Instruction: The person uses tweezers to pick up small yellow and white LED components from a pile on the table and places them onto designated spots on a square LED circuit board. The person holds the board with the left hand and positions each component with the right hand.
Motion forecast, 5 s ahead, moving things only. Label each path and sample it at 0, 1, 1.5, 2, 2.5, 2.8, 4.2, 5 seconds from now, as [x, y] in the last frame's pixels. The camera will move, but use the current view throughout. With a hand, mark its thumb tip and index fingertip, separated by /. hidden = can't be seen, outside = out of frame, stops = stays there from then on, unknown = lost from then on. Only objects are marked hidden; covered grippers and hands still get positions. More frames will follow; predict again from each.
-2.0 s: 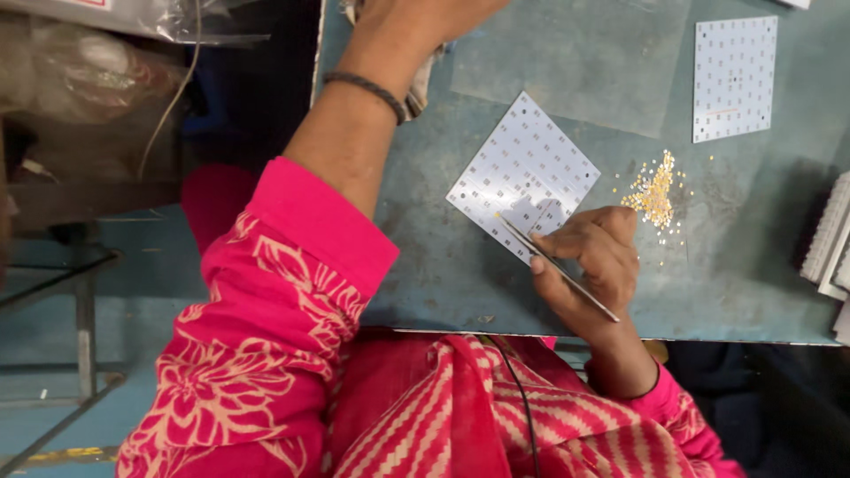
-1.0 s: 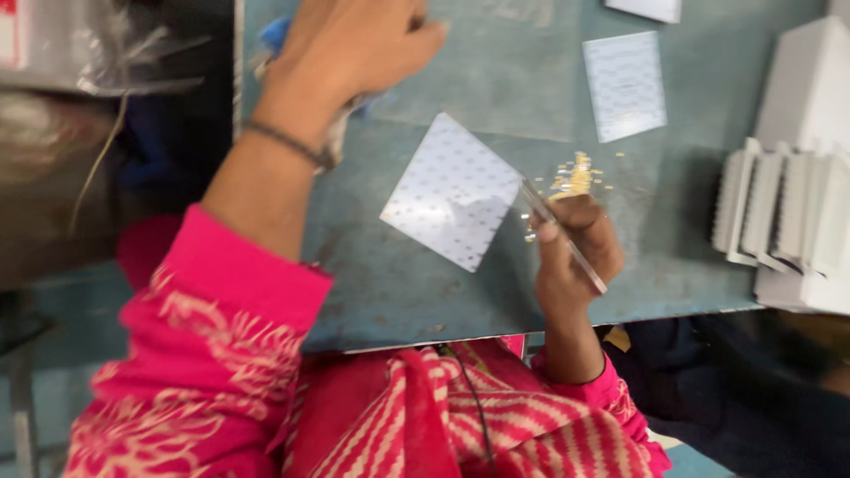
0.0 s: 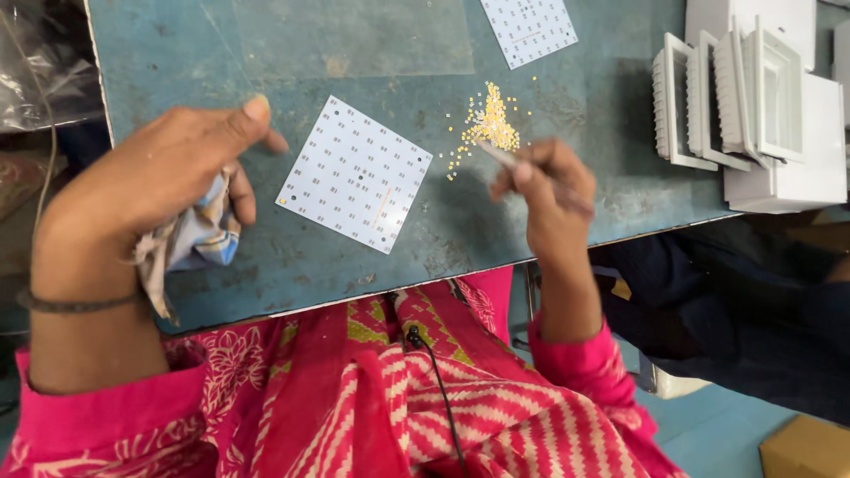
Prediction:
metal tweezers: [529, 173] [503, 215] [382, 257] [362, 260] [496, 181] [493, 182] [371, 259] [412, 249]
blue and beige cloth rag: [193, 236] [210, 212] [224, 240] [225, 237] [220, 228] [216, 231] [236, 233] [226, 228]
left hand: [268, 116]/[281, 153] [299, 96]/[279, 107] [323, 136]/[280, 189] [301, 131]/[302, 158] [329, 124]/[311, 149] [330, 125]/[306, 156] [319, 131]/[302, 164] [310, 118]/[296, 158]
right hand: [512, 166]/[510, 165] [487, 205]/[493, 199] [359, 254]/[366, 245] [347, 259]/[345, 246] [485, 166]/[492, 162] [478, 171]/[488, 166] [352, 258]/[354, 245] [389, 237]/[394, 225]

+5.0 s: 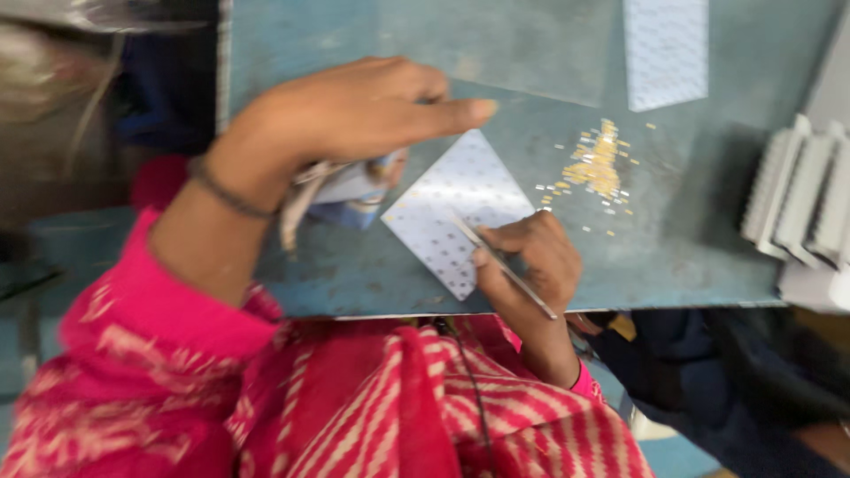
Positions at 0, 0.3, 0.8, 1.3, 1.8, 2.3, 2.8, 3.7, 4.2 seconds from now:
metal tweezers: [505, 267] [595, 253] [585, 250] [566, 252] [473, 245] [509, 248] [593, 247] [590, 239] [497, 248]
square white LED circuit board: [460, 214] [460, 214] [460, 214] [460, 214] [460, 214] [460, 214] [460, 214] [461, 215] [461, 237]
blue and beige cloth rag: [340, 193] [345, 184] [345, 185] [329, 188] [336, 203] [337, 201] [333, 194] [341, 203] [348, 214]
left hand: [481, 114]/[421, 142] [493, 115]/[424, 141] [484, 117]/[423, 141] [471, 120]/[421, 141] [474, 141]/[413, 161] [469, 135]/[424, 142] [469, 129]/[421, 130] [477, 155]/[431, 169] [493, 163]/[421, 183]
right hand: [483, 248]/[494, 238] [583, 234]/[586, 234] [571, 235]/[582, 238] [545, 234]/[556, 232] [452, 234]/[465, 230] [488, 232]/[498, 224] [580, 233]/[586, 232] [579, 223]/[587, 226] [480, 236]/[493, 233]

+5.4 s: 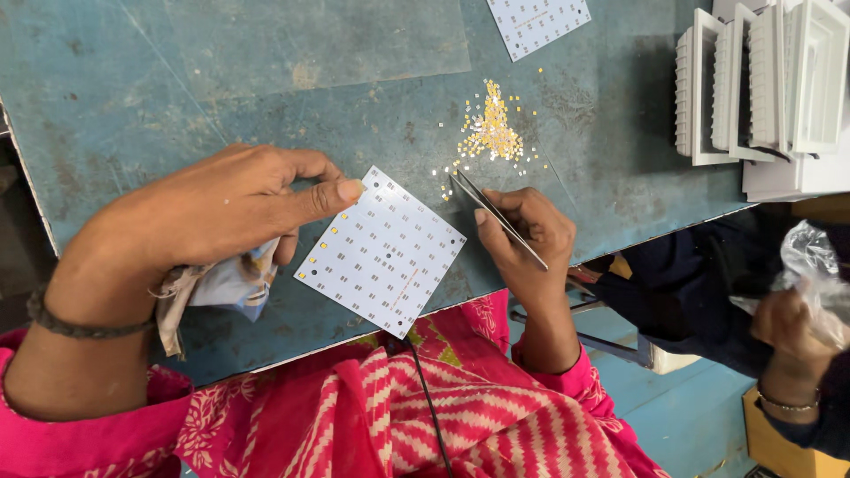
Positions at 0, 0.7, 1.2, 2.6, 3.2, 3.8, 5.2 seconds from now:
metal tweezers: [501, 220] [503, 221] [414, 243] [497, 210] [467, 241] [453, 237] [444, 229]
left hand: [359, 192]/[326, 214] [354, 197]/[325, 210] [361, 193]/[312, 228] [361, 192]/[324, 214] [355, 196]/[317, 217] stops
right hand: [486, 208]/[496, 202] [482, 208]/[488, 203] [387, 237]/[394, 221] [478, 201]/[488, 193] [445, 225]/[451, 217] [426, 215]/[435, 207] [426, 219]/[434, 209]

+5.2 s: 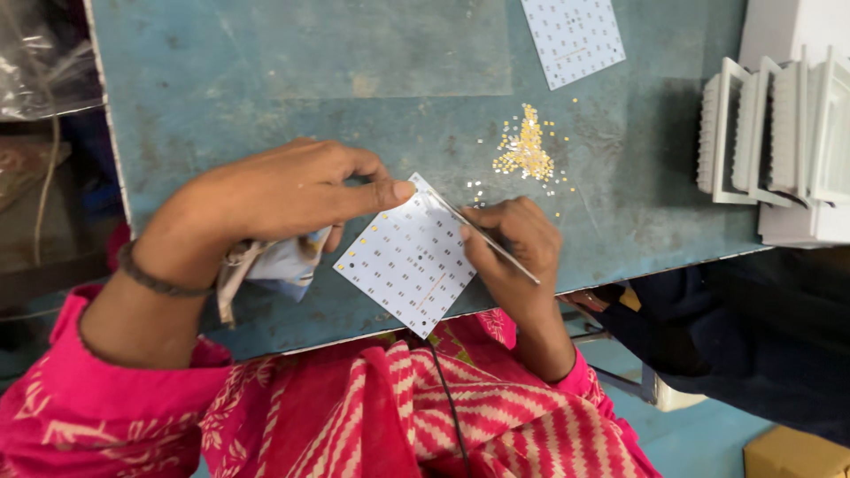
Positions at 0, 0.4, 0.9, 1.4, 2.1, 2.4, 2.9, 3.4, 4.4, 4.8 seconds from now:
metal tweezers: [485, 236] [470, 234] [469, 245] [545, 240] [570, 259] [566, 252] [504, 242] [514, 242] [538, 245] [508, 245]
square white LED circuit board: [412, 255] [410, 261] [410, 263] [418, 257] [427, 252] stops
left hand: [413, 196]/[366, 214] [421, 202]/[369, 225] [423, 200]/[376, 220] [418, 200]/[380, 211] [417, 197]/[385, 203] [417, 197]/[385, 202] [419, 199]/[385, 204] [421, 195]/[383, 202] [420, 193]/[386, 196] [416, 195]/[378, 205]
right hand: [469, 225]/[478, 216] [448, 224]/[461, 214] [444, 233]/[456, 224] [514, 206]/[525, 202] [556, 241]/[566, 246] [552, 237]/[566, 241] [487, 236]/[498, 232] [500, 234]/[509, 229] [519, 231]/[532, 233] [491, 233]/[499, 228]

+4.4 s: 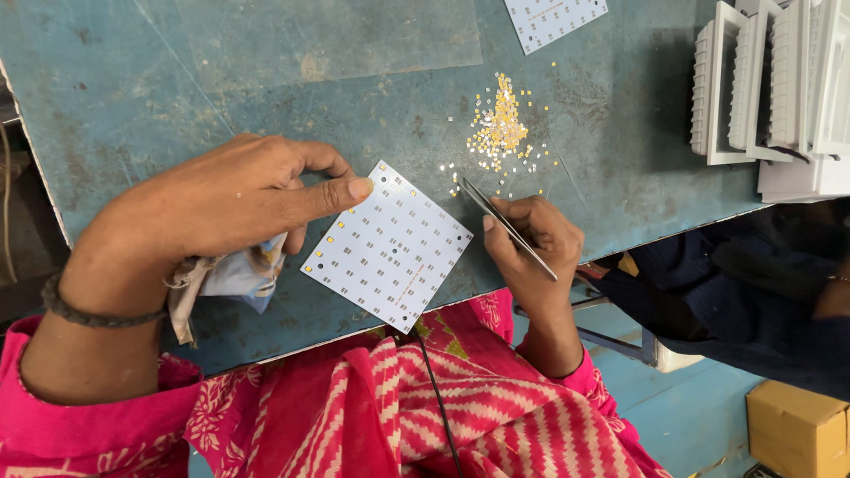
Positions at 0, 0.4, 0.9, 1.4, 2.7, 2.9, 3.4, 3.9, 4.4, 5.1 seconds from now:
metal tweezers: [509, 228] [477, 231] [457, 223] [472, 239] [501, 237] [500, 238] [488, 240] [501, 242] [535, 236] [509, 242]
left hand: [370, 188]/[342, 193] [366, 190]/[334, 203] [369, 196]/[335, 211] [370, 196]/[338, 212] [360, 191]/[332, 198] [360, 190]/[332, 199] [369, 188]/[338, 200] [363, 190]/[336, 199] [358, 200]/[332, 211] [362, 200]/[337, 204]
right hand: [488, 215]/[502, 215] [459, 221]/[467, 214] [435, 216]/[444, 206] [450, 228]/[463, 223] [478, 232]/[496, 226] [477, 233]/[494, 227] [468, 235]/[480, 230] [486, 224]/[496, 218] [515, 223]/[522, 224] [489, 235]/[507, 233]

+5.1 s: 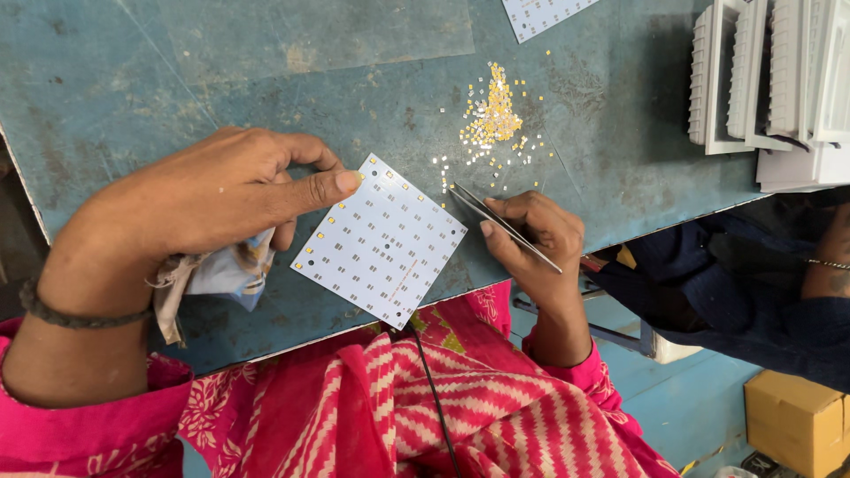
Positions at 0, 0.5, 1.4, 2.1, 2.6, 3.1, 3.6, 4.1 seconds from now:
metal tweezers: [506, 227] [506, 231] [501, 218] [452, 231] [502, 226] [519, 218] [501, 208] [497, 207]
right hand: [486, 219]/[505, 218] [481, 221]/[490, 216] [478, 205]/[488, 201] [432, 224]/[445, 217] [473, 203]/[481, 198] [501, 203]/[509, 202] [482, 199]/[496, 198] [478, 199]/[491, 193]

